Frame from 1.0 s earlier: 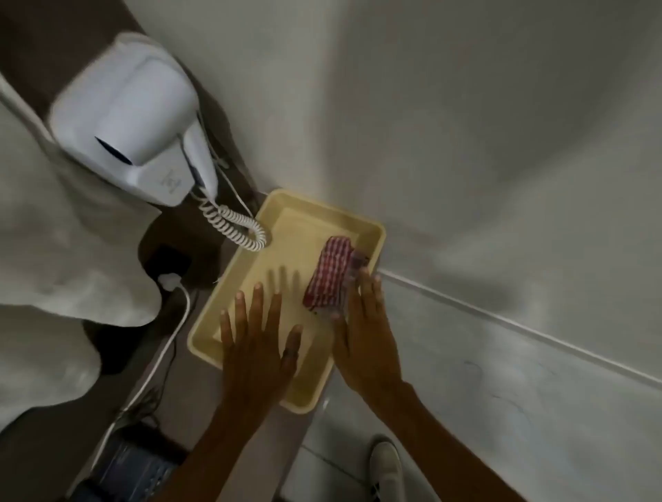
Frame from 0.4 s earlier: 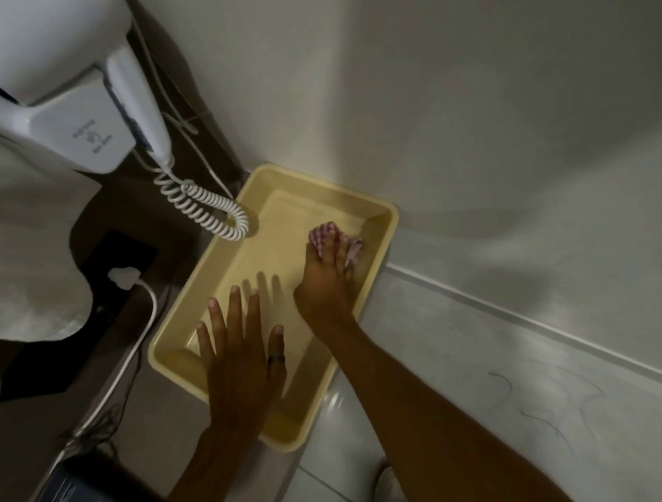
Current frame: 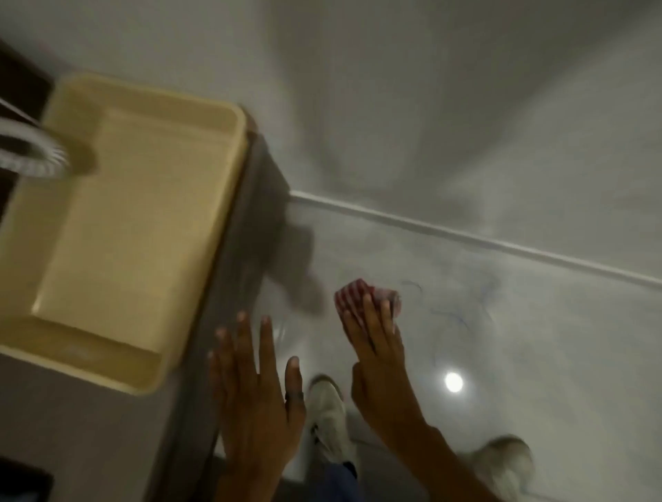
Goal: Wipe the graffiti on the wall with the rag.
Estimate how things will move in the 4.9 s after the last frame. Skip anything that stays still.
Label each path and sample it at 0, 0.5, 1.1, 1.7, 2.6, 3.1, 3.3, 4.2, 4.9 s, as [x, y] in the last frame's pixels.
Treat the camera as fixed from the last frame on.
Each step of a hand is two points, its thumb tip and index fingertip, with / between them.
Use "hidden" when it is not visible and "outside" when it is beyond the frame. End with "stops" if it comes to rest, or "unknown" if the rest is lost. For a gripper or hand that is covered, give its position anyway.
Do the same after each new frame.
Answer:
red and white checkered rag: [366, 307] [473, 384] [481, 324] [486, 289] [498, 279] [449, 325] [430, 373] [458, 268] [424, 312]
left hand: [291, 362]/[261, 321] [378, 359]/[368, 329] [354, 317]/[345, 297] stops
right hand: [371, 368]/[354, 303] [465, 410]/[463, 371] [468, 322]/[483, 302] [472, 286]/[489, 268] [486, 273]/[507, 260] [438, 326]/[447, 304] [420, 381]/[426, 357] [446, 268]/[456, 248] [417, 321]/[410, 298]

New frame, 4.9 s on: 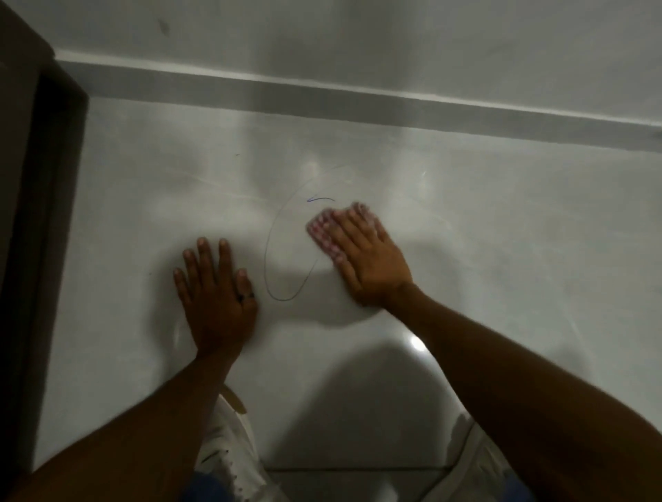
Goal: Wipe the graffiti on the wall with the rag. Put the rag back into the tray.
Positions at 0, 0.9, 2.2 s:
red and white checkered rag: [346, 237] [282, 285] outside
right hand: [339, 253]/[323, 220] [271, 310]/[259, 271] outside/[179, 78]

